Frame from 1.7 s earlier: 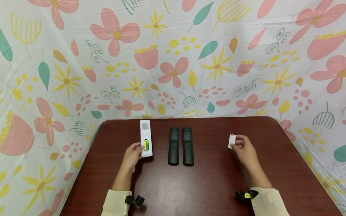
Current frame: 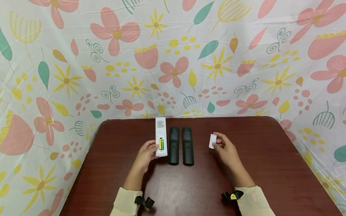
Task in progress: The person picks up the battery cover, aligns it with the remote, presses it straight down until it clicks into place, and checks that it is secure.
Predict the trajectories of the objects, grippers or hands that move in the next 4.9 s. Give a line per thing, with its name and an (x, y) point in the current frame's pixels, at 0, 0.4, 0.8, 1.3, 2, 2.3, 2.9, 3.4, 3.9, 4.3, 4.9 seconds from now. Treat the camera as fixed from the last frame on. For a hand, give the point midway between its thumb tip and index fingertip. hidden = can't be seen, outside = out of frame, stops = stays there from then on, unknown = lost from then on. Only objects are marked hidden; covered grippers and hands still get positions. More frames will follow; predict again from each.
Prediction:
white remote control: (161, 137) (165, 136) (168, 136) (172, 136) (178, 136) (178, 136) stops
white battery cover: (212, 141) (207, 142) (201, 142) (194, 142) (187, 141) (185, 141) (181, 144) stops
left hand: (163, 144) (167, 144) (170, 143) (175, 143) (180, 144) (181, 144) stops
right hand: (219, 138) (213, 139) (207, 139) (200, 139) (193, 138) (191, 138) (187, 140) stops

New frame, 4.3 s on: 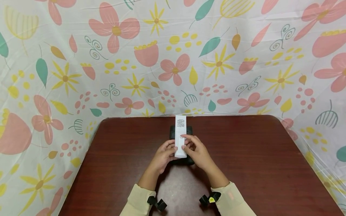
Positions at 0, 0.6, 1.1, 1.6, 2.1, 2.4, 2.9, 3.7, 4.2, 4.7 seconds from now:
right hand: (187, 141) (188, 142) (188, 141) (193, 136) (193, 135) (193, 135) stops

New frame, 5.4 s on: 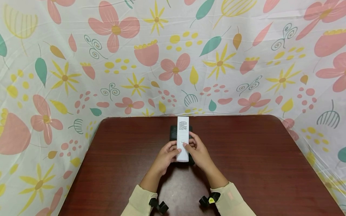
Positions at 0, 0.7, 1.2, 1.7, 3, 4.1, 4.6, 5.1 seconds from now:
white remote control: (183, 139) (183, 139) (183, 139) (183, 139) (186, 138) (195, 137) (200, 138) (203, 139)
white battery cover: (183, 148) (183, 149) (183, 149) (183, 148) (186, 147) (195, 147) (200, 147) (204, 148)
left hand: (187, 146) (187, 146) (187, 146) (187, 146) (187, 145) (195, 148) (201, 151) (205, 156)
right hand: (191, 137) (191, 137) (192, 137) (192, 137) (195, 136) (203, 135) (208, 136) (211, 136)

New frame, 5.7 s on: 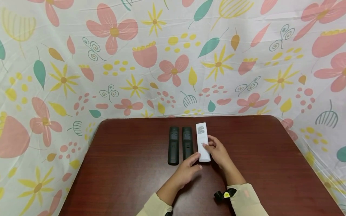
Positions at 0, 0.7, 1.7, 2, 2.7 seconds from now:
left hand: (207, 160) (209, 162) (211, 163) stops

